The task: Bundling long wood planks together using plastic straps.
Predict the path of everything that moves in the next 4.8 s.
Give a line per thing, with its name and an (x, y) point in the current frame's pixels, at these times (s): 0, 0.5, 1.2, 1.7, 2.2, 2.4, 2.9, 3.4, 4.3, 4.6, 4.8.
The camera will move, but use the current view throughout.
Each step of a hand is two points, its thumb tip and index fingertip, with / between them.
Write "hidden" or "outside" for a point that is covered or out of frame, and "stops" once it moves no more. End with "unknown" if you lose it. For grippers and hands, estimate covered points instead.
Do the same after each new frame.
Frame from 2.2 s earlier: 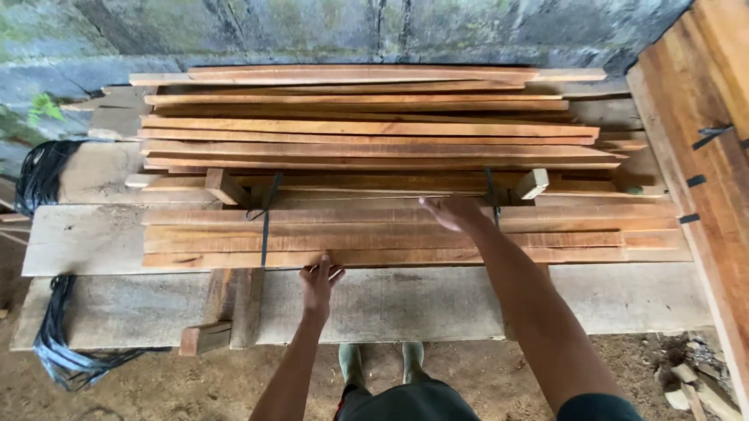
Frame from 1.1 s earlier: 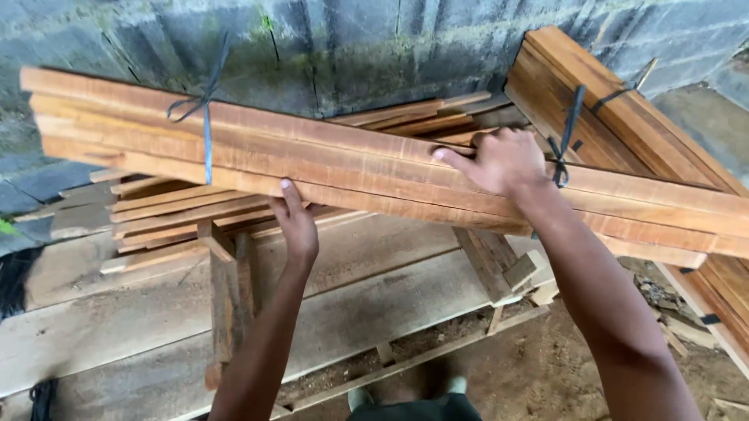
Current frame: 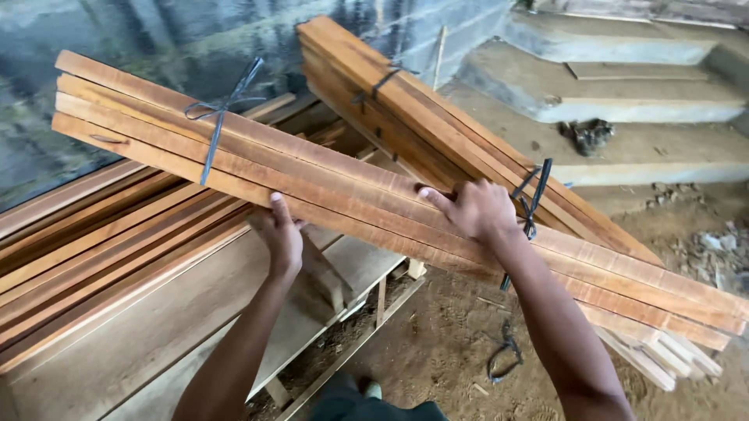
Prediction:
strapped bundle of wood planks: (369, 205) (397, 187) (430, 157) (441, 156) (443, 140) (440, 139) (426, 131) (424, 124) (441, 95) stops
left hand: (272, 198)/(271, 203) (324, 149)/(319, 155) (373, 104)/(365, 116) (408, 99)/(380, 100) (432, 113)/(401, 103) (429, 105)/(399, 98) (426, 122)/(407, 97) (417, 121)/(406, 103) (289, 185)/(271, 156) (191, 241)/(168, 209) (130, 283)/(103, 255)
right hand: (427, 199)/(458, 219) (454, 172)/(477, 204) (483, 126)/(495, 155) (485, 129)/(499, 133) (467, 158)/(475, 115) (463, 153)/(471, 115) (444, 138)/(458, 102) (434, 139)/(445, 100) (353, 154)/(352, 111) (284, 196)/(279, 154) (243, 222)/(228, 190)

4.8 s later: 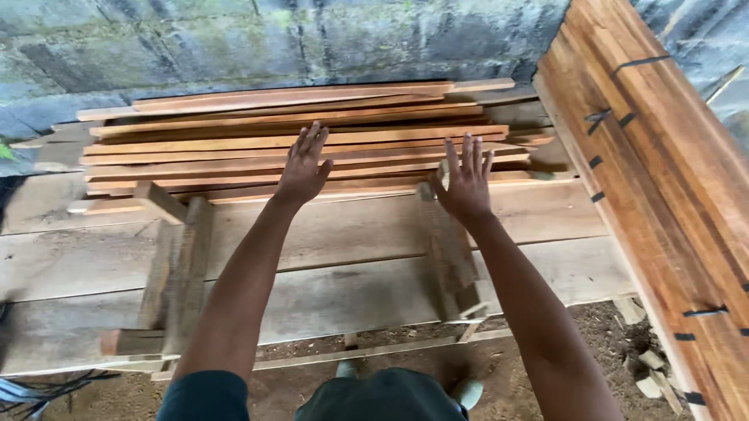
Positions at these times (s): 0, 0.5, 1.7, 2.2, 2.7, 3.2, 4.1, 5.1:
left hand: (331, 165)/(328, 133) (282, 180)/(276, 146) (192, 186)/(186, 181) (197, 184)/(187, 181) (197, 184)/(190, 185) (197, 185)/(190, 190) (247, 173)/(236, 157) (255, 174)/(242, 162)
right hand: (436, 171)/(446, 138) (400, 183)/(399, 144) (412, 186)/(431, 158) (416, 185)/(438, 153) (411, 189)/(431, 157) (413, 183)/(435, 176) (373, 169)/(381, 145) (366, 170)/(383, 153)

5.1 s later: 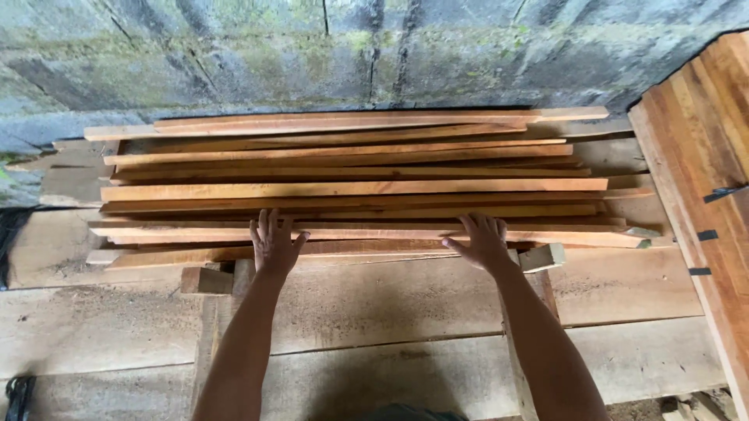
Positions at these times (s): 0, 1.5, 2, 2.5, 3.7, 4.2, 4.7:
long wood plank with a pointed end: (372, 228) (396, 271) (391, 315) (392, 309) (385, 310) stops
left hand: (307, 235)/(290, 219) (269, 268)/(264, 261) (295, 322)/(296, 301) (317, 330)/(302, 296) (327, 302)/(319, 314) (320, 304)/(318, 310) (318, 303)/(319, 307)
right hand: (443, 240)/(460, 216) (523, 268)/(534, 266) (509, 322)/(503, 309) (472, 325)/(487, 296) (444, 293)/(456, 308) (443, 283)/(456, 295) (442, 280)/(453, 290)

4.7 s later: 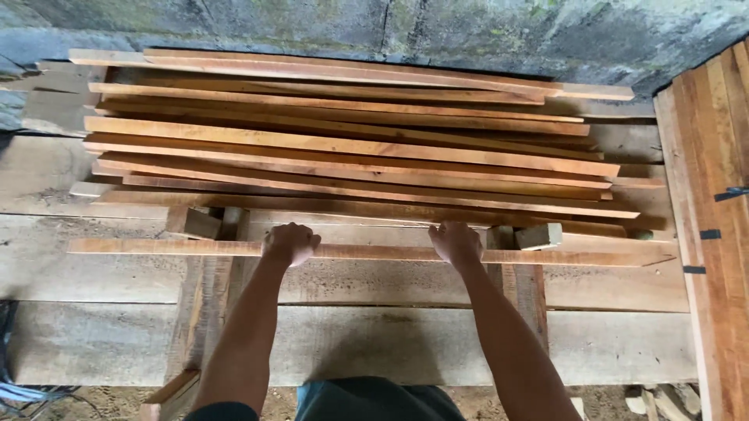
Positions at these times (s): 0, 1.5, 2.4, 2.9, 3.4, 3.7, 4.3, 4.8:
long orange wood plank: (353, 147) (353, 147) (353, 147) (353, 147) (351, 133) (357, 147) (358, 180) (369, 225)
left hand: (306, 244)/(307, 249) (311, 243)/(311, 244) (319, 235)/(317, 236) (286, 144)/(284, 142) (289, 148)/(277, 126) (280, 157)/(274, 139) (258, 174)/(248, 149) (245, 208)/(231, 194)
right hand: (430, 233)/(441, 244) (433, 229)/(440, 236) (443, 218)/(447, 219) (454, 148)/(469, 136) (436, 157)/(448, 130) (450, 164)/(458, 149) (487, 171)/(487, 163) (496, 220)/(504, 199)

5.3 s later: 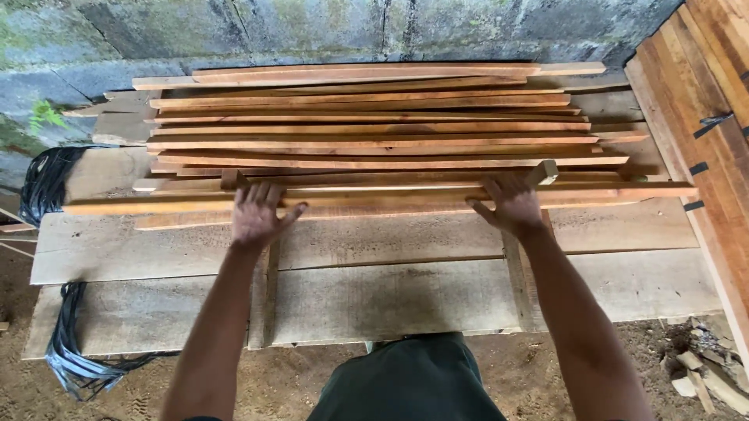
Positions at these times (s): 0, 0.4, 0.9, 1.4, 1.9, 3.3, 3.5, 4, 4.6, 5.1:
long orange wood plank: (384, 198) (379, 200) (381, 202) (383, 213) (379, 214) stops
left hand: (301, 205)/(280, 192) (307, 212)/(286, 195) (309, 212)/(293, 193) (311, 226)/(296, 211) (340, 230)/(329, 216) (332, 201)/(326, 210) (332, 200)/(326, 210) (330, 201)/(328, 205) (309, 160)/(309, 158) (317, 155)/(310, 138)
right hand: (472, 200)/(479, 180) (464, 205)/(475, 185) (460, 204)/(471, 188) (448, 219)/(458, 195) (415, 224)/(427, 211) (420, 191)/(427, 203) (422, 191)/(429, 201) (428, 187)/(433, 200) (438, 162)/(438, 141) (424, 145)/(433, 131)

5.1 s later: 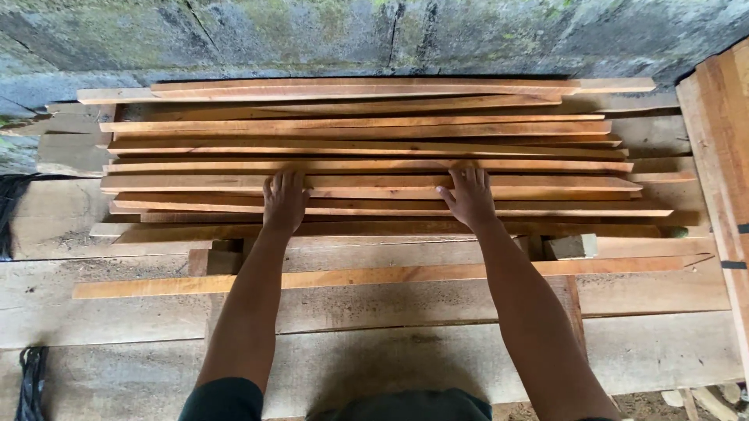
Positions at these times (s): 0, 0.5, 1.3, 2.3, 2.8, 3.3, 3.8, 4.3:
long orange wood plank: (372, 182) (371, 185) (385, 193) (390, 278) (387, 279) (392, 294) (390, 279) (388, 280)
left hand: (309, 194)/(301, 174) (305, 196)/(296, 178) (309, 204)/(282, 182) (314, 288)/(299, 269) (310, 289)/(299, 272) (309, 302)/(290, 278) (314, 291)/(303, 269) (320, 293)/(301, 274)
right hand: (440, 188)/(451, 171) (447, 195)/(459, 177) (468, 204)/(490, 179) (467, 288)/(482, 264) (471, 283)/(483, 263) (487, 309)/(508, 277) (468, 287)/(480, 263) (470, 284)/(484, 265)

